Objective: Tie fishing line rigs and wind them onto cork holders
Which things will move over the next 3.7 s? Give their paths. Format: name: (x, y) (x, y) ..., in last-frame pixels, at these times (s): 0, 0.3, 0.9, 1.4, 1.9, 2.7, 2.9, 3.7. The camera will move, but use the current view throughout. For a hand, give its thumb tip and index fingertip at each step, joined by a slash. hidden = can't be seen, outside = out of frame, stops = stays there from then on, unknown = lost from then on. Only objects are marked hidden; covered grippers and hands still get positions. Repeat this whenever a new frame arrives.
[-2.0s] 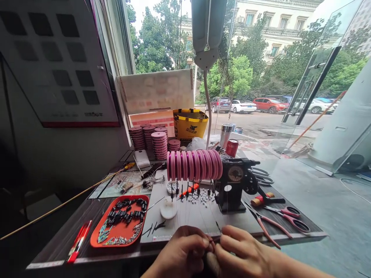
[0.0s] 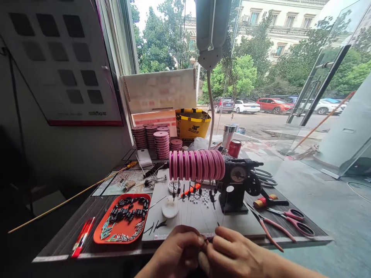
thin fishing line rig: (209, 238) (206, 237) (207, 238) (197, 230) (207, 239) (199, 230) (207, 241) (199, 236)
left hand: (200, 242)/(196, 242) (205, 244)/(203, 247) (198, 246)/(199, 243) (195, 238)/(201, 240) (198, 247)/(200, 244) (196, 243)/(204, 251) (200, 253)/(201, 251) (197, 248)/(203, 251)
right hand: (210, 259)/(210, 262) (206, 255)/(208, 265) (208, 256)/(206, 259) (197, 223)/(202, 235) (208, 262)/(206, 262) (197, 236)/(201, 241) (209, 263)/(204, 264) (197, 239)/(196, 243)

